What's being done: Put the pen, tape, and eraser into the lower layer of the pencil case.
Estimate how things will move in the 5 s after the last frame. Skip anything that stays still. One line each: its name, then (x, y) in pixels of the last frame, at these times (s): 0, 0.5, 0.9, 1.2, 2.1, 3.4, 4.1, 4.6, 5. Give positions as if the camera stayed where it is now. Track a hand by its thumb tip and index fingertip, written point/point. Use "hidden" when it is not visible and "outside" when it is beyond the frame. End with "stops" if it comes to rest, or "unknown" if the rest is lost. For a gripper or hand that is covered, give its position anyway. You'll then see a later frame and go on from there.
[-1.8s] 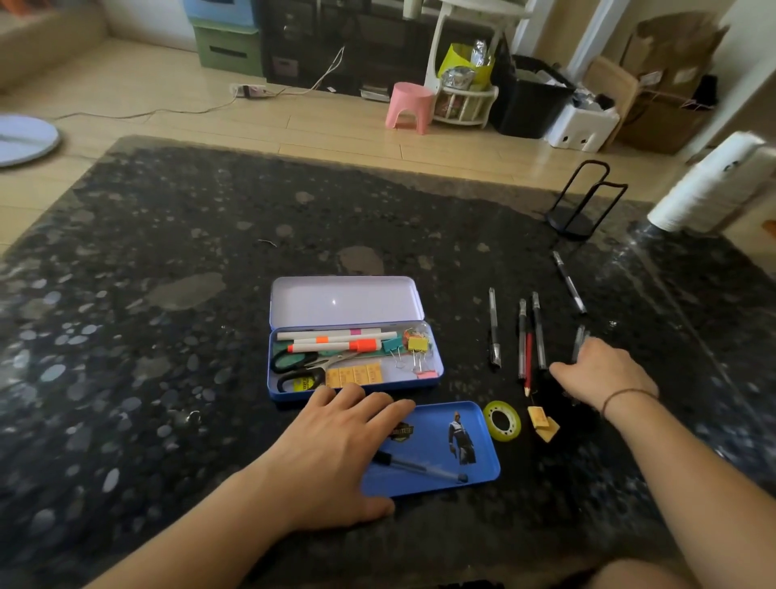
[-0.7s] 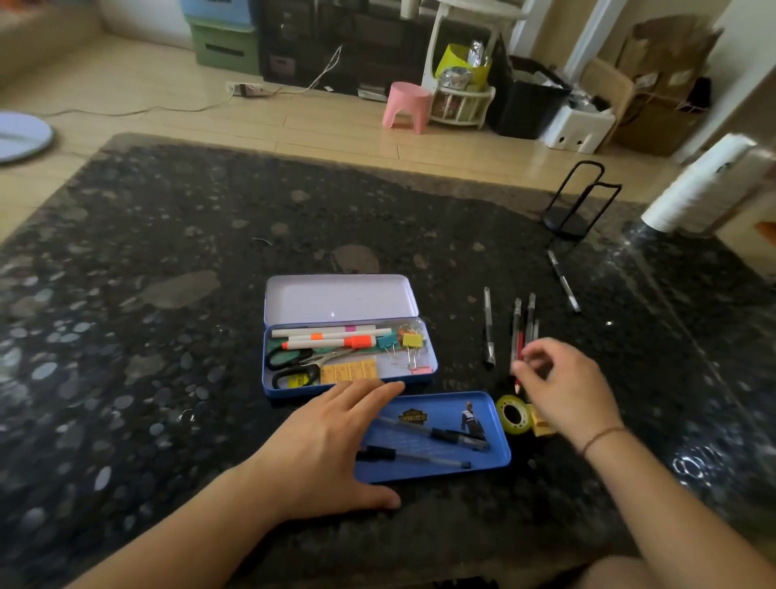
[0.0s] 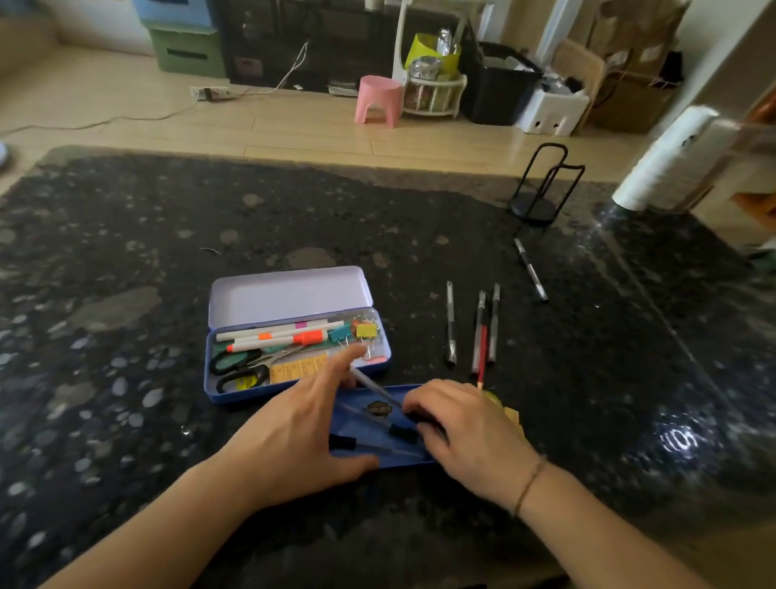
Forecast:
blue inner tray: (386, 427) (373, 440) (373, 440) (373, 440) (391, 430) (375, 432) (381, 430) stops
black gel pen: (388, 396) (406, 421) stops
black gel pen: (531, 270) (531, 270) (548, 261) (541, 338) (341, 428) stops
black gel pen: (493, 322) (493, 322) (493, 322) (493, 322) (495, 304) (360, 407) (360, 407) (360, 407) (362, 401)
black gel pen: (451, 323) (451, 323) (451, 323) (451, 323) (451, 323) (382, 390) (364, 389) stops
black gel pen: (479, 330) (479, 330) (479, 330) (479, 330) (479, 330) (479, 330) (435, 322) (341, 476) (341, 476)
left hand: (381, 460)/(368, 341) (474, 348)/(474, 329) (526, 305)/(538, 260) (493, 338)/(481, 333) (381, 490)/(370, 382) (346, 487)/(327, 375) (348, 489)/(317, 364) (351, 487)/(325, 363) (350, 461)/(336, 386)
right hand: (417, 425)/(398, 405) (512, 318)/(516, 304) (559, 286)/(555, 289) (536, 346)/(526, 341) (500, 328)/(509, 341) (399, 388)/(400, 383) (475, 351)/(465, 334) (419, 376)/(408, 372) (416, 402)/(417, 403)

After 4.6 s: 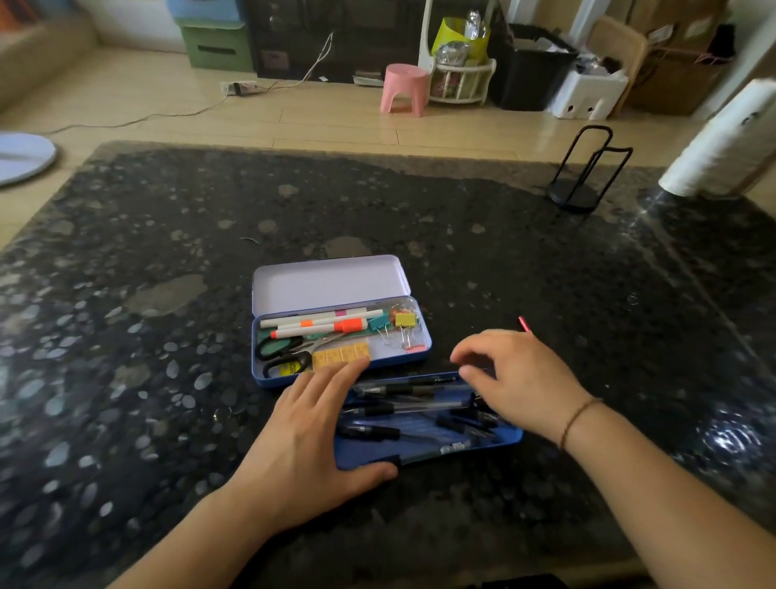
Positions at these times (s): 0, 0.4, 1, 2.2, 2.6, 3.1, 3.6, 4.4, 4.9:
blue inner tray: (422, 420) (420, 418) (424, 418) (418, 409) (415, 410) (413, 409) (420, 406) (411, 407) (411, 407)
black gel pen: (461, 410) (461, 410) (461, 410) (461, 410) (461, 410) (461, 410) (436, 400) (380, 337) (390, 393)
left hand: (398, 473)/(370, 350) (394, 448)/(378, 373) (342, 399)/(348, 382) (359, 401)/(364, 390) (354, 401)/(360, 393) (368, 403)/(367, 390) (372, 399)/(370, 386) (380, 336)/(379, 333) (373, 400)/(367, 391)
right hand: (460, 365)/(449, 361) (459, 392)/(460, 393) (460, 386)/(461, 386) (462, 382)/(463, 387) (462, 397)/(451, 382) (443, 372)/(445, 375) (477, 392)/(473, 387) (382, 376)/(382, 314) (432, 393)/(433, 384)

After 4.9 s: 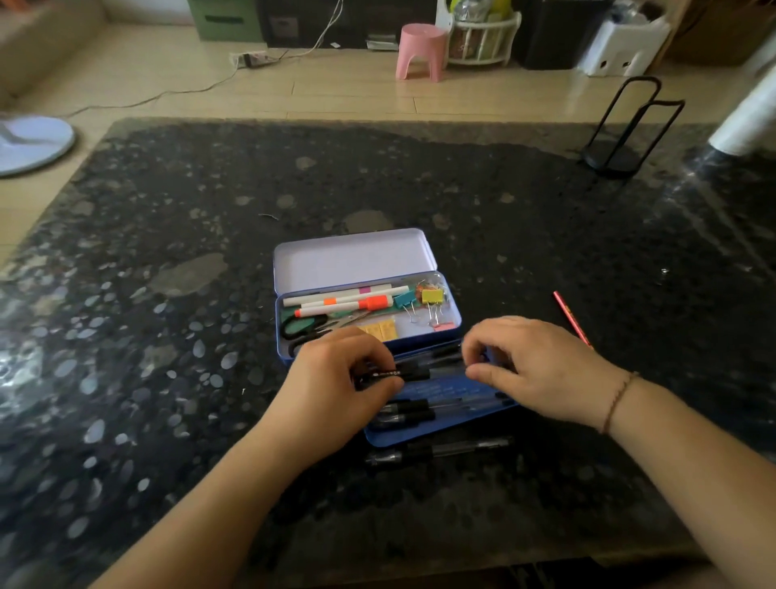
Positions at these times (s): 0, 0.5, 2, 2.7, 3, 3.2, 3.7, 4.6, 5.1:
black gel pen: (434, 414) (434, 414) (434, 414) (434, 414) (434, 414) (441, 419) (435, 416) (433, 395) (430, 397)
black gel pen: (436, 403) (420, 405) (438, 383) (440, 387) (446, 395) (446, 395) (443, 388) (428, 390) (428, 390)
black gel pen: (439, 451) (439, 451) (439, 451) (439, 451) (439, 451) (439, 451) (439, 451) (389, 459) (537, 398)
left hand: (403, 380)/(396, 371) (398, 394)/(397, 382) (415, 406)/(414, 384) (411, 410)/(413, 392) (407, 431)/(419, 420) (410, 435)/(421, 417) (407, 426)/(408, 416) (395, 410)/(389, 401) (393, 410)/(394, 401)
right hand: (464, 373)/(465, 364) (430, 392)/(423, 388) (460, 373)/(462, 363) (470, 374)/(485, 371) (493, 401)/(498, 402) (489, 398)/(489, 398) (481, 385)/(490, 378) (383, 476)/(382, 439) (526, 340)/(522, 309)

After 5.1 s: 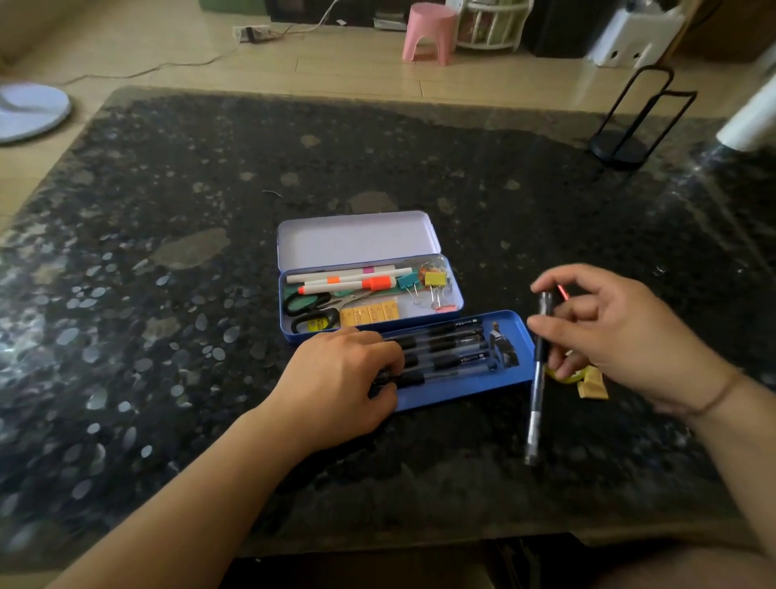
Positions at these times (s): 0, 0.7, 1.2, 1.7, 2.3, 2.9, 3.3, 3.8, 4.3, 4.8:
black gel pen: (538, 376) (463, 365) (446, 376) (430, 383) (437, 381) stops
red pencil: (564, 293) (564, 293) (564, 293) (564, 293) (564, 293) (541, 287) (417, 400) (424, 394) stops
yellow-green tape roll: (567, 370) (567, 370) (567, 370) (567, 370) (567, 370) (567, 370) (567, 370) (561, 362) (531, 331) (509, 326)
left hand: (393, 387)/(395, 378) (390, 383)/(384, 381) (394, 381)/(390, 376) (410, 386)/(401, 368) (409, 388)/(406, 371) (408, 391)/(407, 363) (405, 386)/(407, 365) (425, 405)/(426, 352) (436, 403)/(427, 333) (431, 406)/(437, 346)
right hand: (528, 323)/(526, 292) (506, 317)/(518, 330) (475, 360)/(493, 356) (461, 369)/(468, 359) (474, 341)/(480, 346) (549, 301)/(547, 298) (433, 408)/(429, 391) (551, 356)/(535, 306) (515, 354)/(511, 304) (527, 364)/(527, 303)

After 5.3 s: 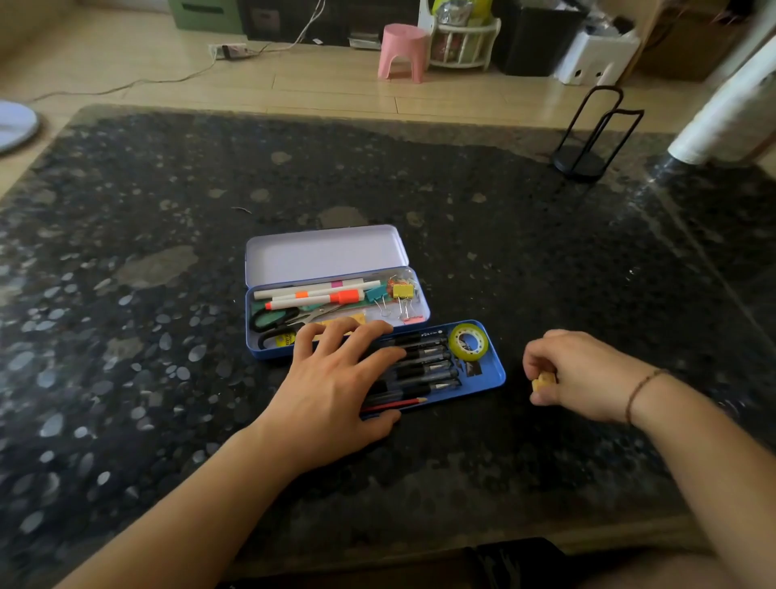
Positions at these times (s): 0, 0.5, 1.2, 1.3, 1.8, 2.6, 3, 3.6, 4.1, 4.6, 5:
blue inner tray: (413, 369) (410, 367) (410, 370) (410, 369) (409, 368) (382, 343) (335, 305) (337, 307) (340, 306) (353, 353) (386, 407)
tan eraser: (546, 379) (479, 360) (448, 405) stops
tan eraser: (540, 385) (470, 367) (481, 383) (476, 382) (474, 381) (453, 422) stops
left hand: (399, 414)/(401, 350) (398, 414)/(400, 350) (401, 413)/(403, 349) (401, 413)/(403, 349) (401, 420)/(403, 347) (325, 403)/(284, 362) (280, 346)/(245, 318) (292, 342)/(249, 276) (292, 349)/(248, 265) (300, 416)/(271, 295) (341, 468)/(316, 341)
right hand: (526, 399)/(526, 383) (460, 378)/(462, 363) (482, 377)/(479, 367) (475, 374)/(475, 368) (476, 365)/(480, 348) (479, 333)/(467, 327) (423, 287)/(411, 285) (421, 286)/(417, 270) (421, 290)/(415, 281) (445, 341)/(437, 330) (460, 383)/(464, 372)

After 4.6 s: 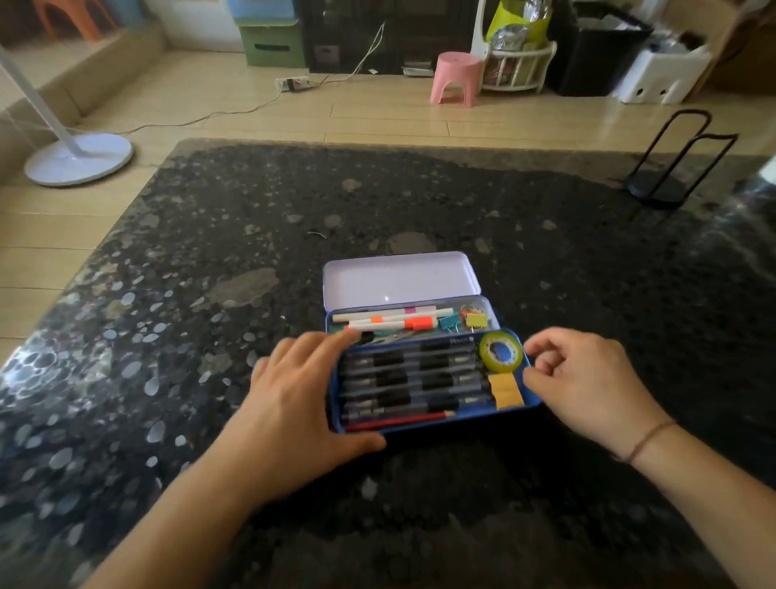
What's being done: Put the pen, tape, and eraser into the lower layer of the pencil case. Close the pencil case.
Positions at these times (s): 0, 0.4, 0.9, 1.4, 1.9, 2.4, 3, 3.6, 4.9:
blue inner tray: (430, 383) (463, 441) (462, 444) (462, 444) (462, 444) (462, 444) (465, 441) (417, 334) (416, 333)
white marker with orange cap: (390, 325) (390, 325) (393, 325) (419, 336) (441, 351) (445, 353) (445, 353) hidden hidden
left hand: (388, 446)/(358, 322) (431, 505)/(400, 371) (360, 335)/(358, 317) (383, 334)/(391, 329) (403, 339)/(415, 331) (442, 369)/(431, 351) (447, 504)/(430, 382) (391, 380)/(369, 290) (337, 272)/(318, 261)
right hand: (527, 376)/(519, 365) (542, 422)/(547, 411) (447, 342)/(433, 308) (493, 318)/(475, 297) (494, 335)/(465, 335) (535, 331)/(521, 329) (546, 414)/(557, 433) (501, 313)/(501, 330) (492, 275)/(493, 263)

